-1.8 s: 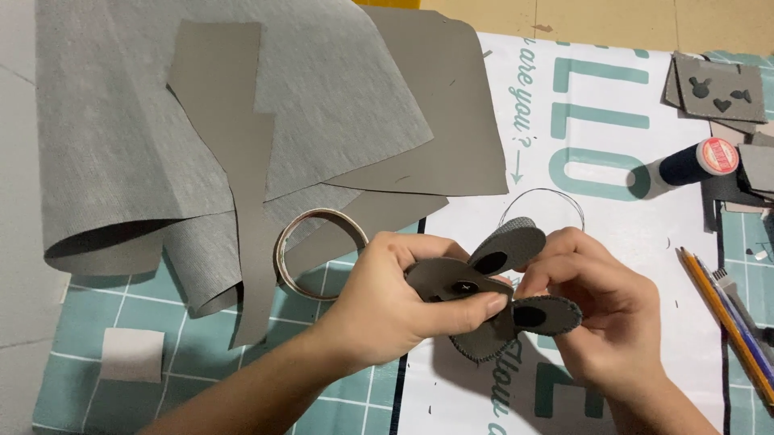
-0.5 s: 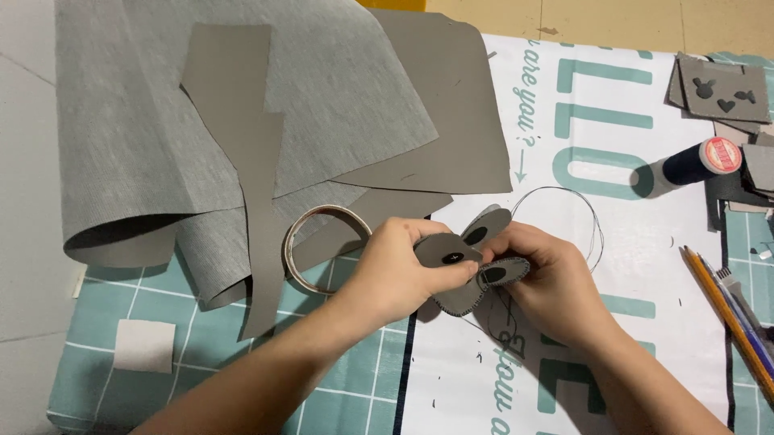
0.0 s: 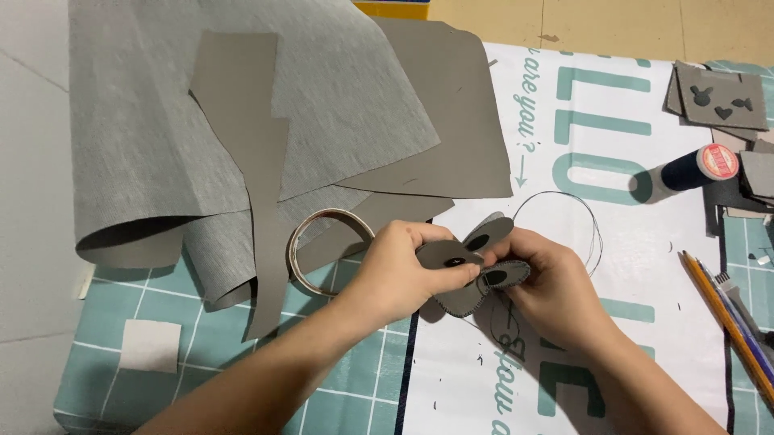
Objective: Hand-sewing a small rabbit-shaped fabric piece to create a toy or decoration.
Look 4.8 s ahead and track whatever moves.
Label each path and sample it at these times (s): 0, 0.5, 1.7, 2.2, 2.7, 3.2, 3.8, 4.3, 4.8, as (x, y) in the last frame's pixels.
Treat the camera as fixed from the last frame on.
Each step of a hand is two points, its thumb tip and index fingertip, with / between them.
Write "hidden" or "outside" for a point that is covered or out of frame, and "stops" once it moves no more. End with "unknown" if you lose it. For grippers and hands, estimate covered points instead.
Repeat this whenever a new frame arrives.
gray rabbit-shaped fabric piece: (467, 268) (462, 265) (430, 231) (448, 325) (468, 282) (457, 266) (464, 283) (453, 274) (458, 274)
needle with black thread: (491, 251) (488, 248) (520, 238) (498, 309) (495, 286) (487, 271) (576, 238) (676, 242) (523, 286)
left hand: (471, 272)/(463, 275) (474, 269)/(461, 272) (443, 236)/(438, 226) (459, 349)/(467, 329) (483, 284)/(478, 278) (467, 273)/(450, 275) (484, 291)/(481, 280) (464, 288)/(466, 270) (475, 288)/(482, 263)
right hand: (498, 281)/(486, 266) (497, 280)/(482, 264) (542, 294)/(557, 298) (579, 226)/(578, 176) (495, 293)/(497, 283) (497, 280)/(500, 281) (613, 217)/(606, 230) outside (527, 305)/(504, 280)

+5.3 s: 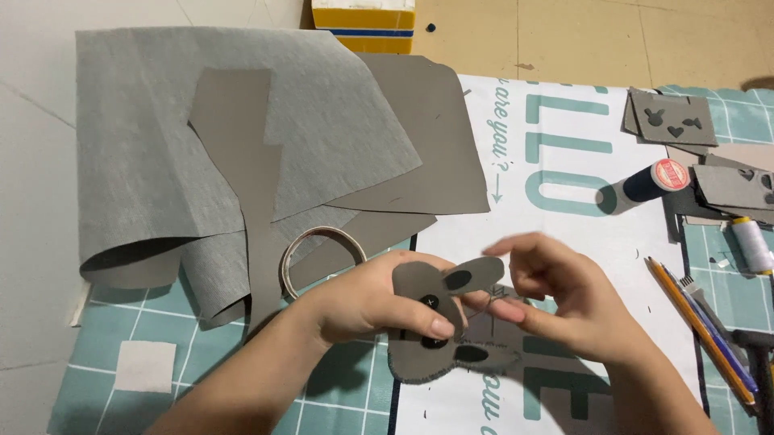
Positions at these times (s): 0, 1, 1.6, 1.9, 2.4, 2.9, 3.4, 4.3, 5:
gray rabbit-shaped fabric piece: (433, 317) (434, 259) (429, 258) (454, 305) (454, 306) (449, 317) (448, 316) (458, 304) (454, 300)
needle with black thread: (501, 296) (494, 286) (509, 275) (498, 281) (549, 244) (641, 203) (717, 216) (497, 279) (503, 282)
left hand: (450, 329)/(485, 314) (445, 258)/(460, 204) (444, 259)/(466, 233) (467, 312)/(482, 263) (468, 313)/(487, 298) (461, 327)/(467, 324) (455, 328)/(466, 319) (481, 315)/(473, 290) (476, 304)/(472, 289)
right hand: (508, 298)/(496, 261) (507, 302)/(507, 307) (536, 278)/(527, 286) (509, 280)/(498, 286) (557, 246)/(553, 240) (666, 188)/(666, 197) (756, 201)/(743, 207) (510, 284)/(493, 274) (520, 277)/(511, 272)

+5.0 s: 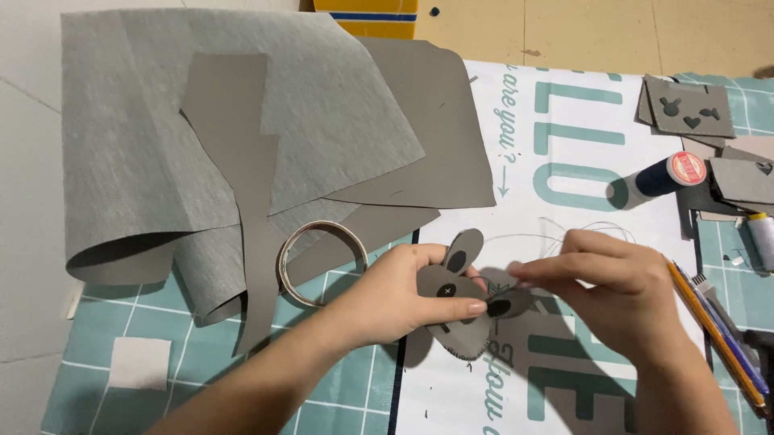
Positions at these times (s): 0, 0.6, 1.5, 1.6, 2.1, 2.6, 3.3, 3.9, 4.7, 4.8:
gray rabbit-shaped fabric piece: (460, 300) (445, 258) (453, 260) (450, 259) (452, 265) (446, 265) (457, 277) (450, 264) stops
needle with black thread: (510, 280) (518, 308) (490, 275) (488, 273) (478, 293) (479, 295) (492, 314) (516, 294) (522, 247) (516, 250)
left hand: (483, 304)/(478, 288) (464, 254)/(458, 242) (472, 260)/(469, 250) (469, 257)/(465, 248) (478, 267)/(471, 253) (472, 271)/(466, 261) (468, 251)/(470, 251) (459, 237)/(458, 241) (471, 268)/(478, 254) (469, 260)/(479, 251)
right hand: (528, 276)/(519, 271) (548, 310)/(533, 314) (499, 288)/(499, 284) (499, 285)/(501, 282) (486, 301)/(485, 296) (490, 303)/(488, 304) (496, 325)/(509, 330) (517, 304)/(537, 319) (521, 252)/(510, 250) (513, 259)/(512, 261)

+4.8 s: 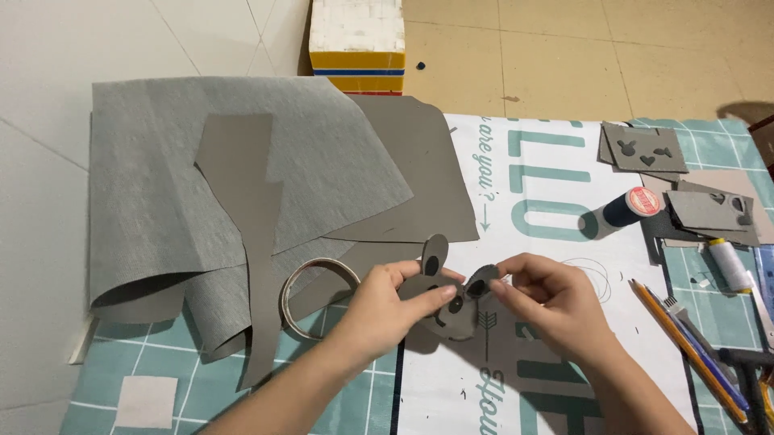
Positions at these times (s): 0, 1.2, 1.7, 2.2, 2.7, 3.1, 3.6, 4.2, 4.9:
gray rabbit-shaped fabric piece: (443, 295) (472, 329) (477, 324) (477, 313) (476, 314) (467, 338) (463, 335) (457, 326) (449, 310)
needle with black thread: (498, 278) (508, 312) (514, 318) (508, 344) (505, 345) (498, 336) (483, 319) (479, 309) (574, 333)
left hand: (454, 288)/(463, 280) (470, 336)/(470, 327) (456, 322)/(478, 341) (470, 344)/(475, 344) (470, 340)/(477, 341) (473, 342)/(471, 335) (468, 329)/(453, 325) (464, 313)/(450, 315) (456, 300)/(455, 290)
right hand: (496, 287)/(495, 288) (512, 314)/(518, 320) (548, 308)/(538, 303) (551, 323)/(519, 327) (538, 326)/(514, 323) (526, 316)/(505, 328) (497, 312)/(488, 325) (483, 316)/(483, 320) (478, 304)/(471, 303)

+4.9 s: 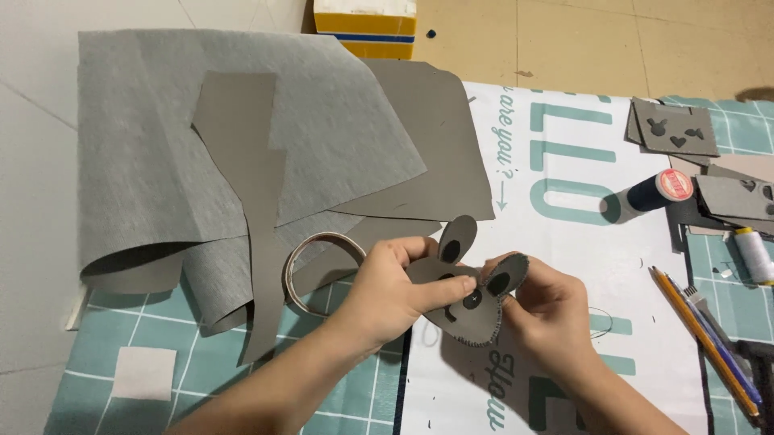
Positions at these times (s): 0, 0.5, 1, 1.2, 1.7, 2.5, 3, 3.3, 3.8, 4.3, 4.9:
gray rabbit-shaped fabric piece: (464, 294) (463, 287) (458, 282) (458, 283) (461, 285) (434, 307) (424, 345) (431, 390) (454, 279) (459, 278) (453, 280)
needle with black thread: (597, 323) (603, 338) (598, 326) (600, 326) (598, 323) (552, 272) (627, 241) (522, 183) (527, 185) (474, 262) (520, 263)
left hand: (475, 284)/(473, 273) (467, 281)/(452, 285) (475, 282)/(455, 285) (466, 278)/(450, 280) (467, 276)/(465, 269) (448, 298)/(443, 284) (421, 341)/(443, 310) (437, 400)/(425, 379) (470, 270)/(452, 265) (462, 265)/(477, 245) (457, 271)/(466, 259)
right hand: (494, 288)/(486, 286) (501, 292)/(479, 281) (487, 287)/(472, 267) (486, 288)/(469, 267) (489, 282)/(475, 278) (621, 259)/(613, 278) (766, 204)/(743, 217) (555, 140)/(530, 119) (545, 187)/(545, 177) (478, 271)/(476, 274) (615, 233)/(620, 238)

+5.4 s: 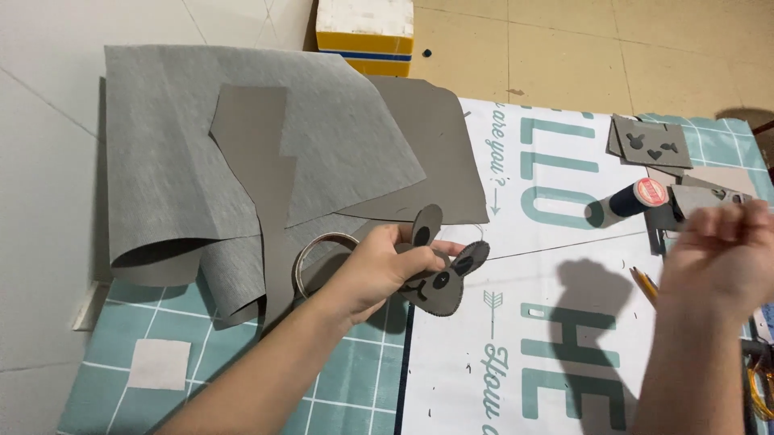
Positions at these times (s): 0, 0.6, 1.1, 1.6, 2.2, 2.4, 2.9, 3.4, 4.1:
gray rabbit-shaped fabric piece: (435, 271) (454, 281) (443, 263) (450, 262) (449, 261) (464, 289) (455, 268) (461, 262) (454, 255)
needle with black thread: (605, 238) (512, 259) (470, 255) (468, 265) (501, 257) (489, 256) (474, 271) (477, 268) (461, 319)
left hand: (443, 260)/(429, 258) (460, 284)/(471, 252) (446, 256)/(448, 246) (447, 252)/(456, 226) (453, 257)/(465, 234) (469, 285)/(490, 256) (466, 262)/(465, 263) (470, 263)/(470, 260) (455, 246)/(461, 225)
right hand: (756, 213)/(755, 218) (545, 260)/(527, 251) (489, 289)/(494, 250) (480, 278)/(477, 271) (525, 283)/(515, 261) (505, 249)/(504, 255) (475, 285)/(482, 276) (483, 270)/(490, 269) (463, 339)/(470, 337)

